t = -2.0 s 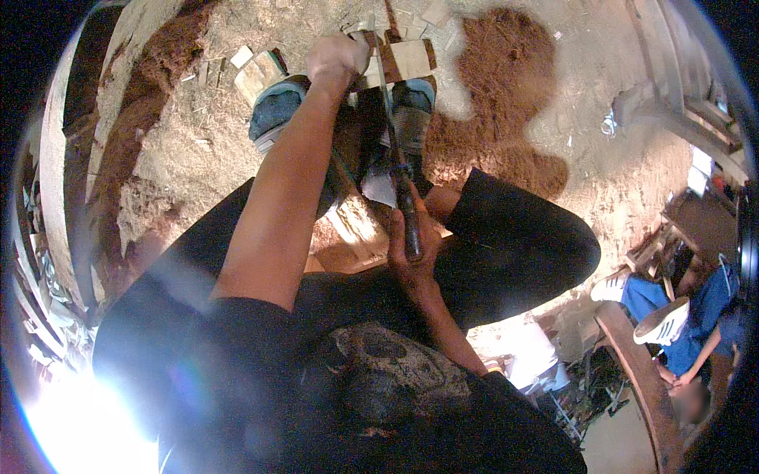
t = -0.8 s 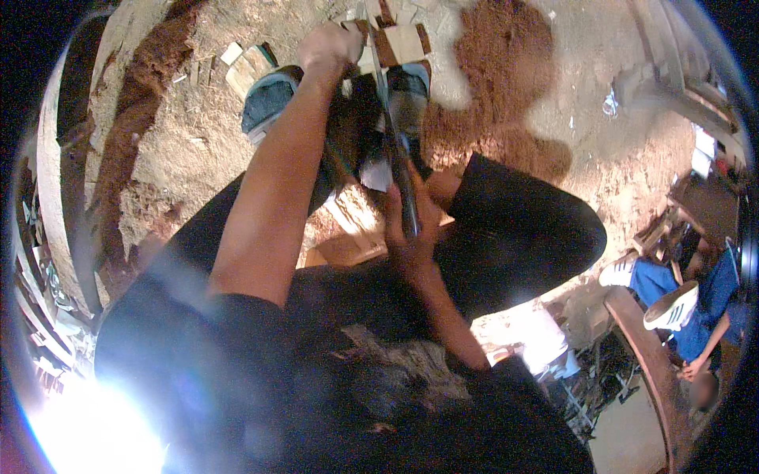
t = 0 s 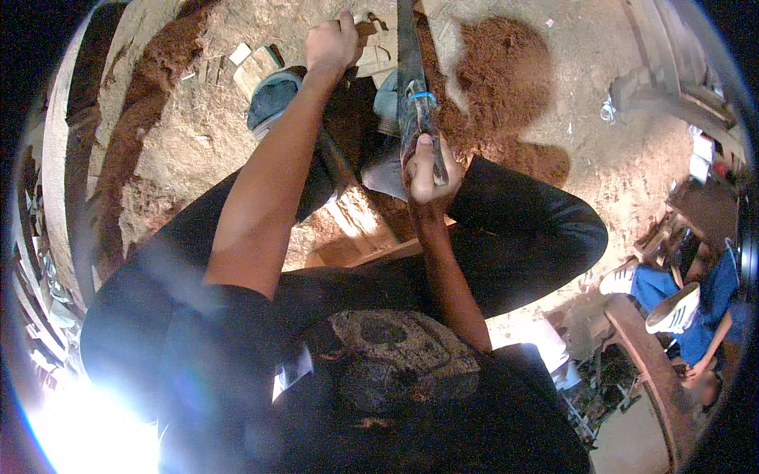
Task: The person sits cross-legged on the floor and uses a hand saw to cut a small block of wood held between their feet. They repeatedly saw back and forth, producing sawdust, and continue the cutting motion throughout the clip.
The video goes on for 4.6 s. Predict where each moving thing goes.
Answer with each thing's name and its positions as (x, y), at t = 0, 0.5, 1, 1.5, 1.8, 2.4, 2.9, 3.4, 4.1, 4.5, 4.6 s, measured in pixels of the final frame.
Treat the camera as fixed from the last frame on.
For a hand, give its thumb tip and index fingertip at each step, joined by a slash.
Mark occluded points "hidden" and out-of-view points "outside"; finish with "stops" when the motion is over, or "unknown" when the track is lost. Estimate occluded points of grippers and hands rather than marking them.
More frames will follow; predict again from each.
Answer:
hand saw with blue band: (414, 83) (424, 83) (419, 95) (404, 92) (402, 92) (406, 92) (393, 84) (392, 84) (399, 113) (393, 112) (388, 75)
notched wooden block: (377, 52) (382, 48) (389, 49) (390, 48) (388, 47) (387, 46) (394, 53) stops
left hand: (356, 19)/(342, 28) (358, 68)/(353, 36) (355, 62)/(358, 46) (357, 57)/(358, 43) (359, 63)/(360, 44) (349, 14)/(334, 25) (361, 29)/(347, 42) stops
right hand: (422, 138)/(416, 144) (420, 133)/(414, 129) (417, 144)/(405, 149) (406, 143)/(402, 132) (404, 142)/(399, 132) (405, 141)/(404, 127) (391, 129)/(396, 111) (389, 126)/(396, 107) (398, 150)/(402, 133) (394, 160)/(403, 136) (389, 122)/(394, 103)

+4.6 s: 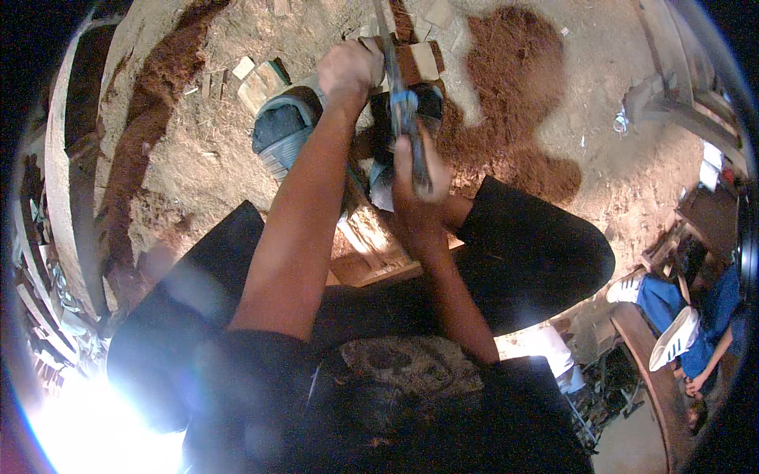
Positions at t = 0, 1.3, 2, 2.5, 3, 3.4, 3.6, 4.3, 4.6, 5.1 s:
hand saw with blue band: (400, 95) (404, 129) (399, 134) (403, 134) (405, 146) (406, 148) (404, 148) (402, 95) stops
left hand: (370, 39)/(354, 54) (361, 36)/(344, 50) (359, 35)/(335, 47) (362, 35)/(341, 53) (363, 36)/(343, 53) (364, 36)/(344, 53) (362, 38)/(342, 55) (368, 39)/(353, 53) stops
right hand: (401, 147)/(406, 124) (401, 186)/(419, 156) (395, 193)/(410, 163) (399, 189)/(417, 159) (410, 225)/(424, 195) (411, 230)/(426, 199) (410, 230)/(425, 200) (401, 146)/(406, 128) (397, 145)/(412, 122) (400, 145)/(411, 122)

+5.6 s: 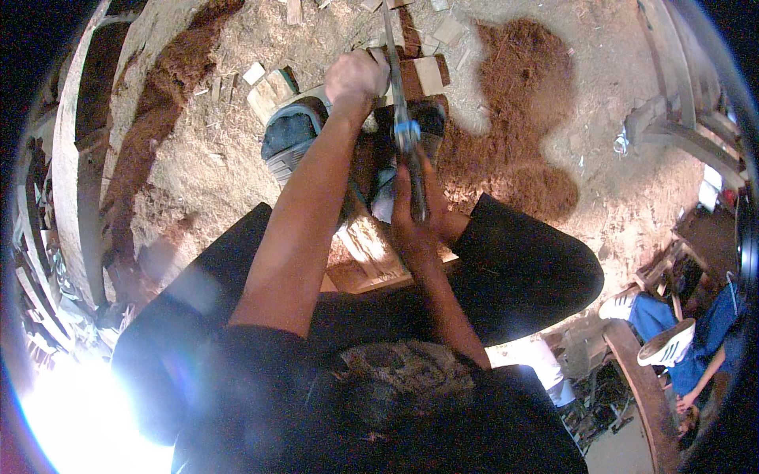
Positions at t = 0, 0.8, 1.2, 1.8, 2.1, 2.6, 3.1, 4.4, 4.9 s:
hand saw with blue band: (403, 118) (401, 136) (405, 135) (408, 140) (404, 139) (385, 127) (399, 163) (401, 167) (394, 120)
left hand: (377, 50)/(362, 66) (370, 46)/(355, 63) (368, 49)/(355, 63) (376, 50)/(360, 65) (370, 46)/(354, 60) (348, 47)/(337, 58) (356, 48)/(347, 61) (356, 54)/(345, 67) (357, 57)/(344, 68)
right hand: (401, 178)/(418, 151) (400, 194)/(419, 164) (403, 197)/(419, 169) (405, 204)/(421, 178) (400, 195)/(417, 170) (383, 187)/(395, 162) (403, 215)/(420, 183) (405, 218)/(418, 188) (397, 193)/(410, 164)

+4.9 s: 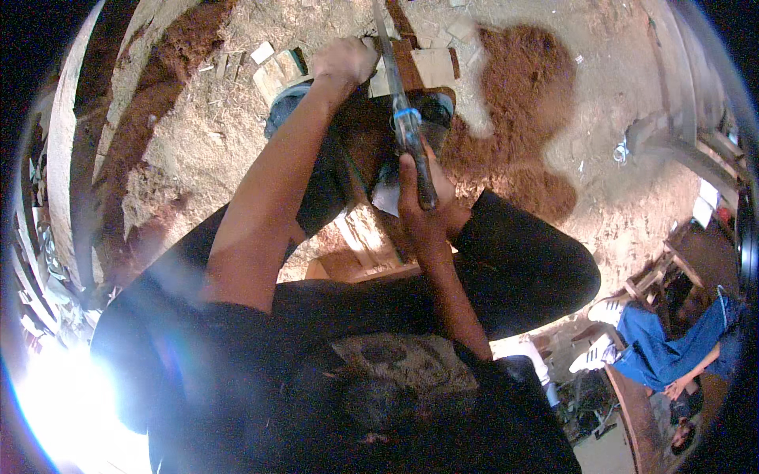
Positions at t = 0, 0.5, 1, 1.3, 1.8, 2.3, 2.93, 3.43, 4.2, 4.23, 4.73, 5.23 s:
hand saw with blue band: (403, 109) (404, 138) (401, 151) (405, 153) (402, 112) (404, 147) (391, 127) (390, 95) (385, 119) (392, 136) (386, 107) (390, 144)
notched wooden block: (413, 70) (418, 73) (414, 71) (415, 73) (418, 73) (418, 75) (409, 71) (403, 64) (395, 69) (397, 68) (392, 57) (398, 63)
left hand: (369, 45)/(354, 55) (370, 39)/(356, 50) (372, 42)/(361, 48) (377, 42)/(363, 48) (374, 49)/(362, 50) (378, 47)/(365, 50) (363, 40)/(345, 44) (357, 39)/(340, 41) (348, 50)/(336, 47) (349, 50)/(336, 48) (334, 39)/(328, 39) (350, 44)/(338, 41)
right hand: (402, 182)/(416, 154) (400, 191)/(418, 163) (396, 212)/(416, 183) (401, 207)/(422, 178) (394, 167)/(406, 140) (393, 191)/(415, 162) (377, 194)/(402, 167) (374, 151)/(402, 120) (370, 179)/(402, 148) (374, 195)/(406, 167) (367, 159)/(399, 129) (376, 187)/(407, 157)

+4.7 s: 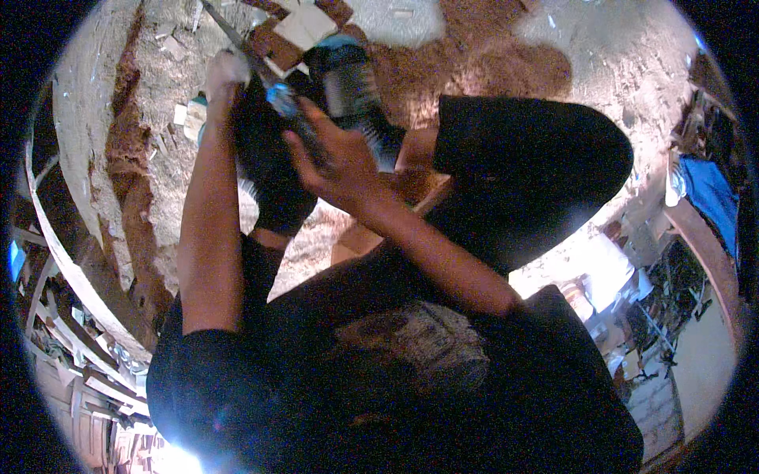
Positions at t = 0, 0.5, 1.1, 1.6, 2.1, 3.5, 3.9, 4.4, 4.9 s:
hand saw with blue band: (275, 90) (303, 117) (282, 96) (334, 115) (290, 72) (320, 47) (303, 59) (287, 79) (291, 78)
notched wooden block: (298, 33) (304, 35) (306, 34) (333, 21) (322, 20) (277, 53) (277, 56) (292, 37) (293, 35)
left hand: (236, 57)/(233, 60) (248, 51)/(240, 55) (246, 50)/(241, 61) (274, 30)/(270, 41) (264, 38)/(262, 46) (247, 80)/(237, 60) (246, 82)/(234, 63) (260, 66)/(248, 59) (269, 53)/(248, 46)
right hand: (290, 144)/(304, 98) (315, 162)/(327, 117) (298, 142)/(306, 102) (361, 166)/(361, 131) (301, 101)/(305, 90) (363, 81)/(379, 106) (347, 94)/(348, 97) (322, 109)/(315, 94) (323, 110)/(320, 91)

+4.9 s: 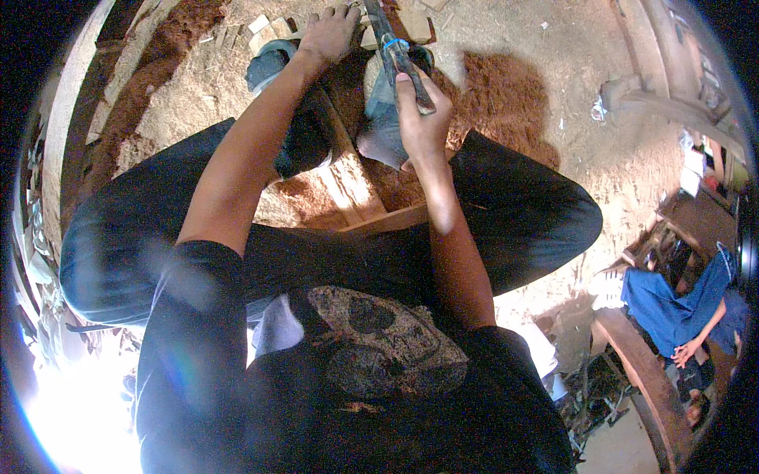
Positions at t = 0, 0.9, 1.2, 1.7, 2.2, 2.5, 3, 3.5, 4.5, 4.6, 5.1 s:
hand saw with blue band: (393, 45) (399, 68) (408, 90) (426, 145) (427, 151) (427, 151) (425, 141) (428, 157) (428, 163) (434, 176) (430, 171)
left hand: (360, 29)/(349, 14) (362, 26)/(355, 8) (364, 24)/(354, 9) (366, 23)/(353, 5) (368, 22)/(354, 6) (369, 22)/(355, 9) (368, 18)/(353, 5) (365, 20)/(354, 7) (366, 20)/outside (367, 22)/(357, 0) (364, 21)/(353, 4)
right hand: (400, 78)/(399, 69) (403, 102)/(405, 96) (413, 134)/(411, 122) (447, 212)/(449, 189) (444, 218)/(448, 193) (441, 219)/(453, 185) (441, 210)/(451, 179) (443, 227)/(450, 199) (435, 237)/(453, 201) (439, 252)/(458, 216) (438, 244)/(455, 210)

